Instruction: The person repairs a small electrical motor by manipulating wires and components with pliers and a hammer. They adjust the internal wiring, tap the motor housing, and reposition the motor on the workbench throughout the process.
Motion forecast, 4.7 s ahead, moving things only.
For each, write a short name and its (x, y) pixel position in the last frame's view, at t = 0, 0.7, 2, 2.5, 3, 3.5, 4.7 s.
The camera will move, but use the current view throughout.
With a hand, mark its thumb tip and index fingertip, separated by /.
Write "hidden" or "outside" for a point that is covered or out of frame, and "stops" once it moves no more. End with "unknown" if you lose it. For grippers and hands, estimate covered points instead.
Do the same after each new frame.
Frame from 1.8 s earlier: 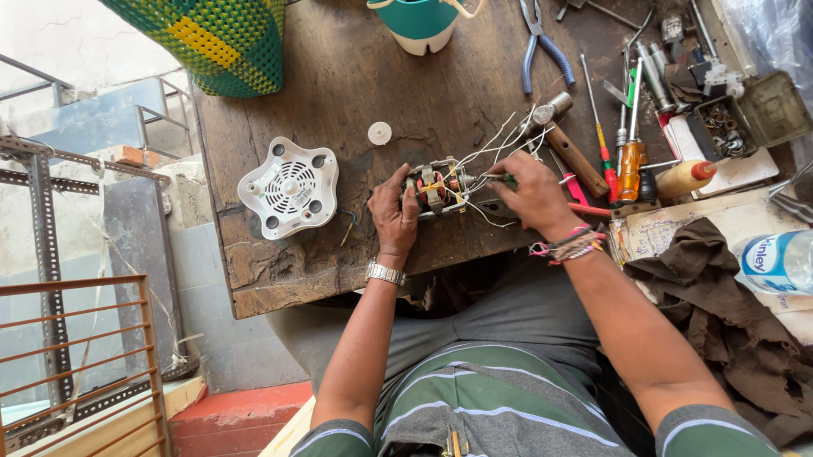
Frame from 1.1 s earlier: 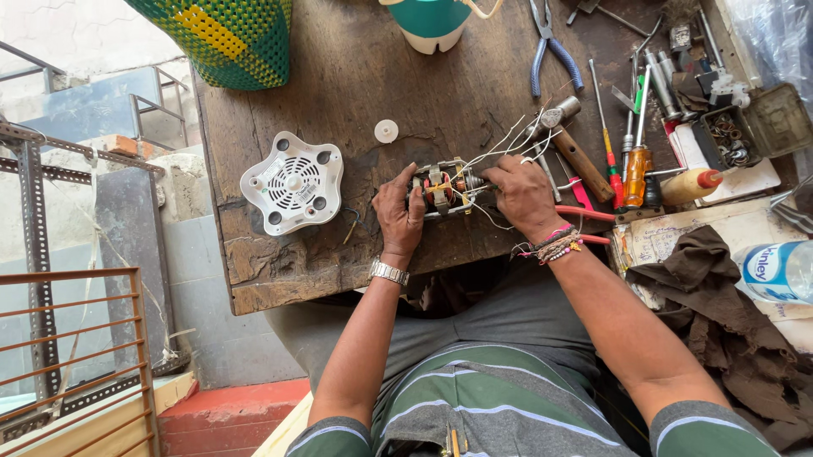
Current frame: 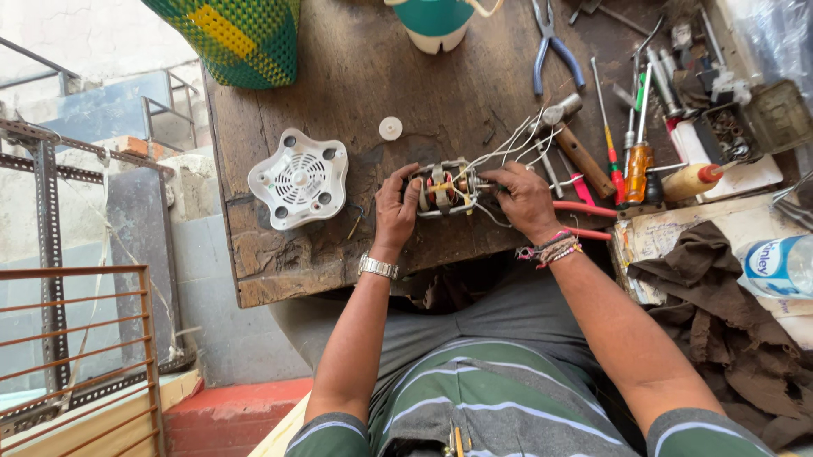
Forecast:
small electric motor with white wires: (445, 189) (430, 171) (448, 181) (448, 180) (447, 181) (449, 181) (440, 179)
small green screwdriver: (485, 185) (545, 165) hidden hidden hidden hidden (509, 188)
red-handled pliers: (568, 216) (568, 216) (568, 216) (568, 216) (568, 216) (568, 216) (530, 217)
left hand: (418, 182)/(415, 167) (440, 178)/(426, 149) (447, 178)/(439, 160) (453, 181)/(438, 161) (449, 182)/(437, 160) (451, 183)/(441, 160) (456, 197)/(434, 157)
right hand: (492, 191)/(484, 174) (541, 170)/(547, 144) (452, 210)/(482, 172) (456, 210)/(480, 171) (449, 212)/(484, 171) (449, 217)/(486, 172) (554, 241)/(566, 221)

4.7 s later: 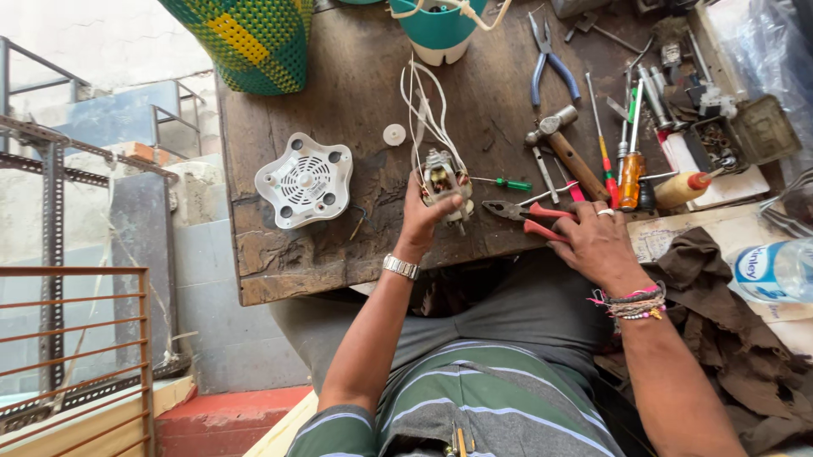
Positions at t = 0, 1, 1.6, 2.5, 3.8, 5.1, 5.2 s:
small electric motor with white wires: (443, 183) (468, 214) (470, 219) (466, 205) (442, 189) stops
left hand: (459, 199)/(438, 162) (485, 244)/(458, 182) (484, 253)/(462, 184) (479, 237)/(451, 177) (435, 183)/(442, 171) (448, 187)/(450, 177) (448, 186)/(449, 176)
right hand: (553, 246)/(564, 227) (546, 238)/(536, 223) (547, 238)/(535, 212) (531, 244)/(530, 231) (454, 221)/(480, 178) (452, 221)/(482, 184) (453, 218)/(478, 185)

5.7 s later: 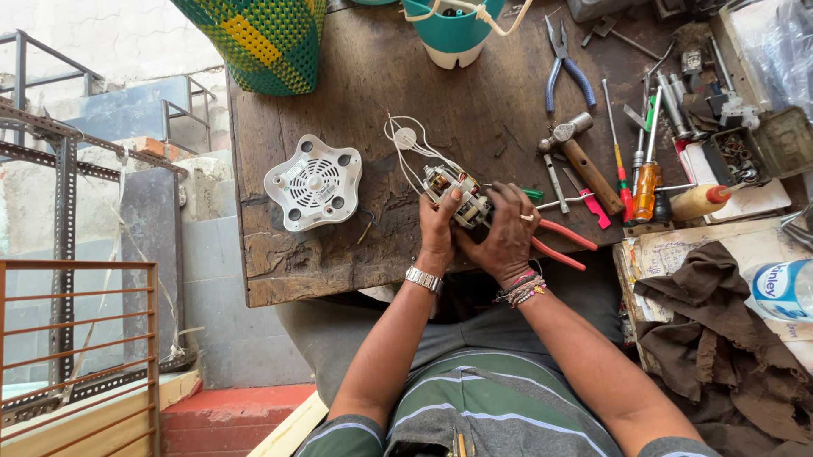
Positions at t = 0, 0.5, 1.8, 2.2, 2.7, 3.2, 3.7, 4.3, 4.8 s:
small electric motor with white wires: (456, 197) (455, 196) (455, 197) (455, 197) (455, 195) (452, 184) (454, 179) (450, 186) (446, 191)
wooden-handled ball-peen hammer: (581, 160) (581, 160) (581, 160) (581, 160) (574, 150) (520, 216) (503, 221) (589, 165) (594, 175)
left hand: (456, 192)/(458, 184) (454, 192)/(453, 181) (454, 195)/(452, 182) (452, 195)/(452, 180) (439, 187)/(454, 176) (427, 173)/(446, 166) (425, 172)/(447, 169) (437, 182)/(450, 171) (438, 194)/(444, 174)
right hand: (459, 228)/(490, 191) (455, 226)/(491, 188) (458, 226)/(491, 193) (498, 211)/(525, 180) (583, 176)/(588, 150) (524, 243)/(535, 208) (508, 255)/(514, 218) (588, 193)/(594, 169) (453, 222)/(484, 179)

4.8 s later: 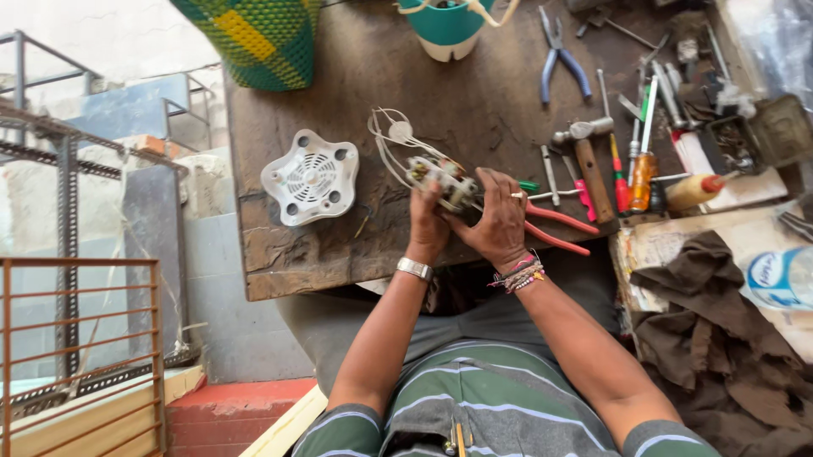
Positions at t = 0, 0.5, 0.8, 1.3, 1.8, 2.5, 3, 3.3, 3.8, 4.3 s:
right hand: (449, 215)/(479, 171) (447, 219)/(482, 180) (448, 218)/(483, 183) (450, 216)/(482, 181) (448, 216)/(485, 177) (446, 218)/(482, 183) (448, 217)/(480, 183) (447, 215)/(483, 180) (446, 217)/(481, 183) (523, 186)/(560, 158)

